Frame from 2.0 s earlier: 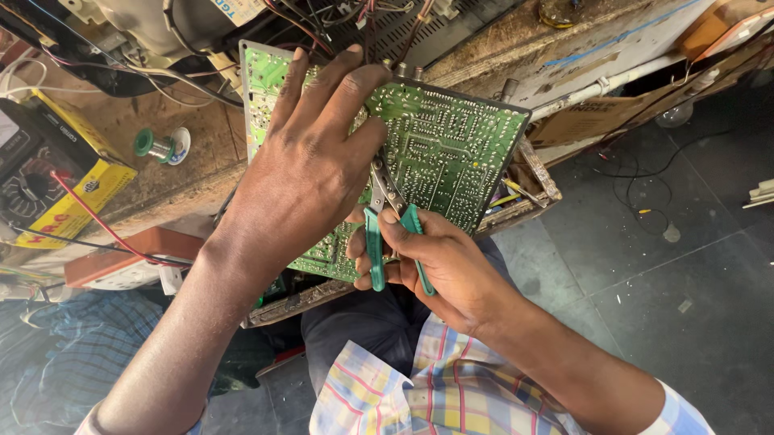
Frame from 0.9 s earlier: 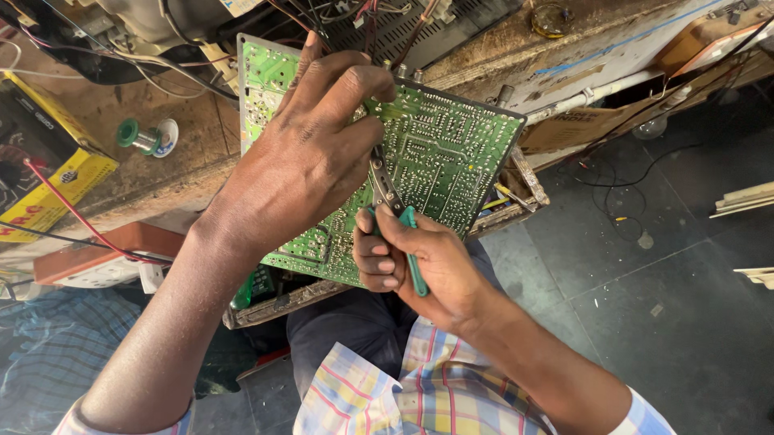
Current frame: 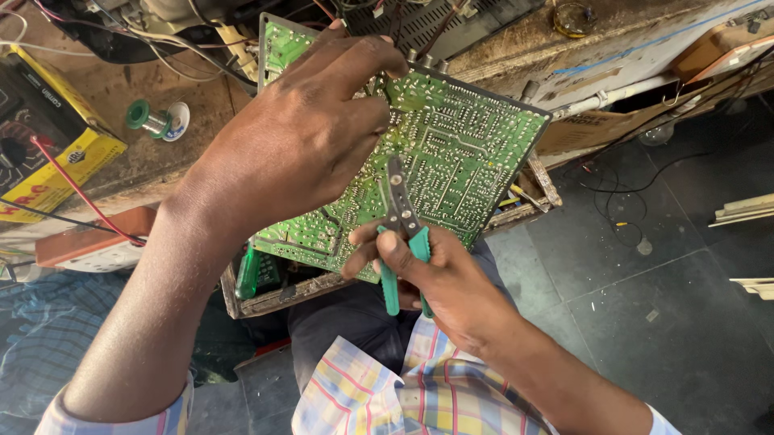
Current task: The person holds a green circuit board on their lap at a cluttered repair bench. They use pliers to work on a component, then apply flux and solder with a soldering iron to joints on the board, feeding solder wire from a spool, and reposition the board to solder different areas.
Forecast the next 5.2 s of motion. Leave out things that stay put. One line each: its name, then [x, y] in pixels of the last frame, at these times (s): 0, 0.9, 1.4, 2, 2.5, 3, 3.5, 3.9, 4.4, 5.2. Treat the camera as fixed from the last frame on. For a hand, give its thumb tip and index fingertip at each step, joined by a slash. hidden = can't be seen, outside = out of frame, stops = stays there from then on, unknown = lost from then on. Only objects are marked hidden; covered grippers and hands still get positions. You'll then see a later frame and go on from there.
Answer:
green-handled cutting pliers: [404, 236] [420, 242] [391, 228] [389, 208] [392, 207] [390, 208] [391, 212] [624, 190] hidden hidden
left hand: [381, 131]/[370, 125] [374, 131]/[371, 125] [380, 128]/[369, 125] [374, 129]/[369, 126] [370, 141]/[364, 131] [368, 151]/[380, 135] [367, 145]/[382, 133] [229, 211]/[220, 198] [229, 262]/[207, 224] [181, 134]/[141, 109]
right hand: [386, 237]/[359, 246] [404, 249]/[381, 255] [404, 226]/[352, 225] [395, 202]/[349, 207] [393, 199]/[350, 209] [388, 198]/[362, 218] [376, 207]/[363, 223] [602, 200]/[594, 200] [543, 170]/[540, 142] [589, 83]/[590, 79]

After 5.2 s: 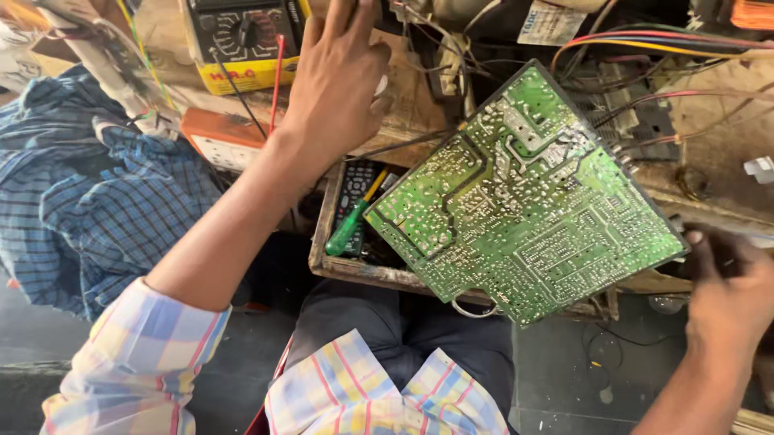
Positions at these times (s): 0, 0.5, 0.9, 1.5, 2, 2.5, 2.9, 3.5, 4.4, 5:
small white wick spool: [380, 86] [393, 33] [539, 241] [626, 287] outside [710, 173] [713, 175] [716, 170] [710, 174] [708, 177]
left hand: [384, 98]/[374, 64] [390, 10]/[379, 34] [518, 223]/[529, 238] [645, 303]/[635, 295] outside [705, 172]/[717, 154] [715, 177]/[713, 160] [721, 171]/[714, 157] [713, 174]/[712, 155] [695, 173]/[706, 157]
right hand: [692, 237]/[693, 235] [747, 288]/[745, 283] [614, 328]/[630, 295] [659, 322]/[676, 319] outside outside outside outside outside outside

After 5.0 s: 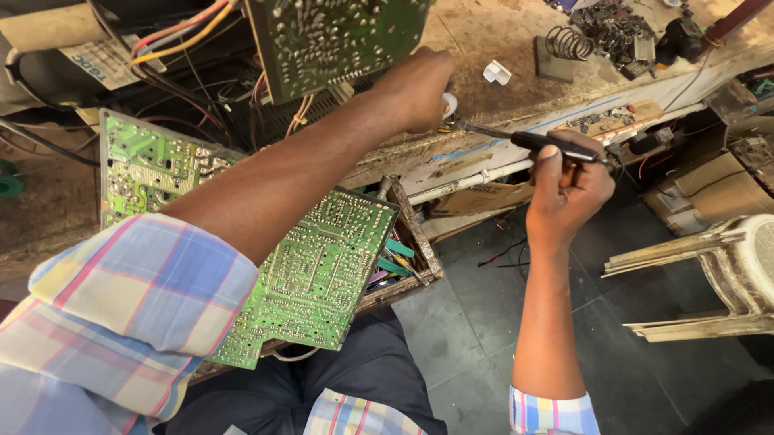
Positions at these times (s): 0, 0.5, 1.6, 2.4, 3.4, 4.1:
small white wick spool: [449, 105] [450, 106] [224, 272] [241, 260] [226, 255] [226, 257]
black-handled soldering iron: [526, 140] [521, 130] [553, 202] [348, 285] [312, 277] [291, 282]
left hand: [435, 107]/[436, 89] [440, 107]/[439, 86] [221, 288]/[208, 266] [236, 302]/[224, 265] [224, 294]/[208, 264] [227, 299]/[210, 267]
right hand: [551, 146]/[554, 137] [547, 129]/[549, 122] [583, 201]/[564, 206] [428, 301]/[462, 251] [385, 278]/[406, 239] [365, 275]/[391, 231]

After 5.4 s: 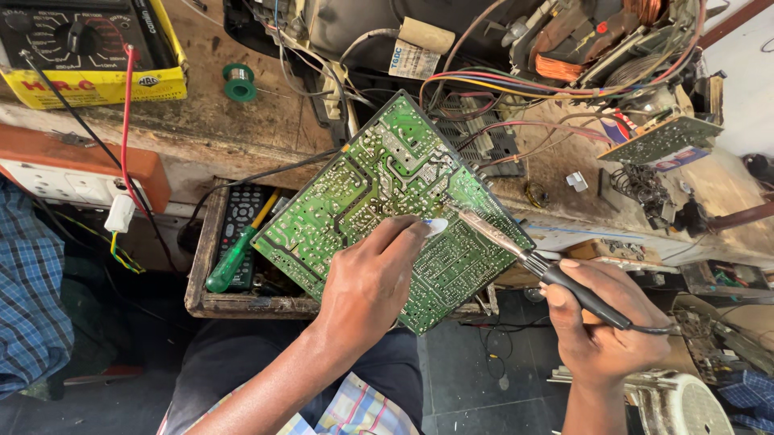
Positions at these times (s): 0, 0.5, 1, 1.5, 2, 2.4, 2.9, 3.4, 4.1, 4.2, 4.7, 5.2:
small white wick spool: [434, 226] [433, 226] [432, 226] [433, 224] [472, 238] [582, 222] [535, 188] [537, 189] [450, 233] [441, 235] [436, 225] [432, 224]
black-handled soldering iron: [541, 266] [538, 267] [539, 271] [537, 272] [564, 285] [676, 306] [607, 261] [592, 250] [602, 238] [598, 234] [642, 263] [538, 279]
left hand: [410, 254]/[425, 227] [412, 254]/[422, 229] [410, 253]/[423, 227] [415, 250]/[426, 228] [455, 259]/[466, 239] [541, 213]/[570, 210] [525, 168]/[534, 165] [533, 168]/[546, 165] [428, 248]/[439, 233] [420, 250]/[430, 236] [411, 248]/[425, 228] [404, 250]/[421, 226]
right hand: [556, 285]/[576, 262] [552, 287]/[572, 262] [548, 286]/[568, 267] [546, 288]/[568, 267] [585, 312]/[602, 291] [695, 335]/[699, 319] [603, 274]/[608, 267] [600, 264]/[599, 258] [613, 245]/[609, 243] [611, 244]/[605, 242] [676, 292]/[670, 282] [554, 302]/[575, 280]

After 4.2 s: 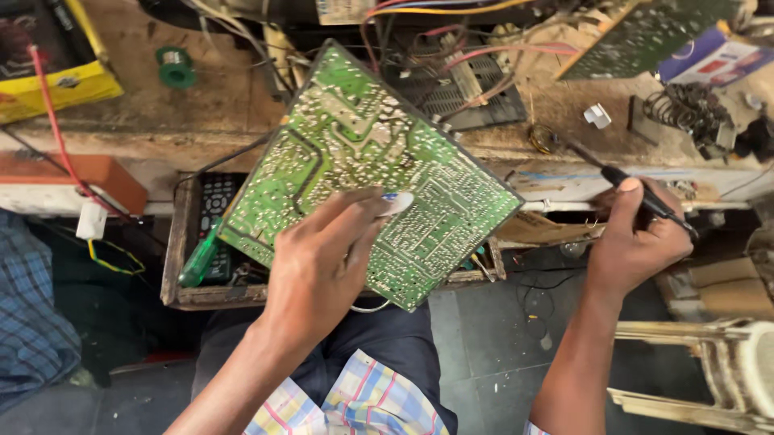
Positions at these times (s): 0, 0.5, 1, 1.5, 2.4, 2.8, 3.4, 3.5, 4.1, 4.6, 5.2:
small white wick spool: [395, 203] [386, 193] [381, 192] [380, 192] [377, 191] [378, 190] [380, 191] [379, 192] [383, 191] [394, 236] [415, 274]
black-handled soldering iron: [614, 176] [657, 206] [510, 241] [510, 234] [503, 237] [495, 244] [498, 239] [499, 239] [503, 238] [569, 232] [376, 32]
left hand: [373, 224]/[381, 206] [363, 222]/[372, 197] [357, 224]/[367, 196] [358, 221]/[365, 195] [360, 220]/[367, 195] [358, 219]/[364, 195] [364, 217]/[366, 196] [365, 220]/[367, 198] [364, 221]/[371, 196] [366, 257]/[373, 238] [388, 299]/[403, 277]
right hand: [630, 186]/[623, 185] [698, 239]/[697, 226] [526, 268]/[555, 239] [517, 258]/[543, 230] [512, 263]/[542, 233] [499, 268]/[531, 243] [506, 263]/[538, 233] [509, 264]/[537, 234] [512, 262]/[538, 232] [654, 277]/[650, 232] outside/[410, 27]

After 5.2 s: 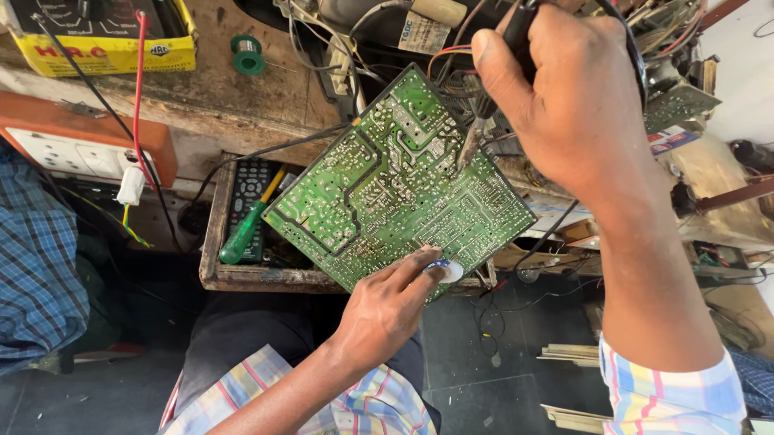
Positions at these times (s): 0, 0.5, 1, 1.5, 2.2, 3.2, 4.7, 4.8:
small white wick spool: [447, 271] [448, 271] [447, 270] [447, 270] [446, 269] [448, 268] [443, 195] [443, 195]
black-handled soldering iron: [499, 73] [502, 81] [482, 70] [488, 82] [479, 87] [498, 93] [566, 211] [564, 211]
left hand: [418, 292]/[439, 272] [420, 290]/[440, 267] [418, 289]/[439, 266] [417, 290]/[438, 267] [418, 289]/[438, 268] [425, 286]/[441, 265] [422, 218]/[436, 198] [423, 218]/[435, 197]
right hand: [479, 32]/[524, 74] [490, 33]/[531, 65] [460, 66]/[515, 89] [479, 50]/[515, 57] [460, 46]/[505, 45] [494, 55]/[524, 78] [586, 224]/[594, 201] [583, 221]/[594, 198]

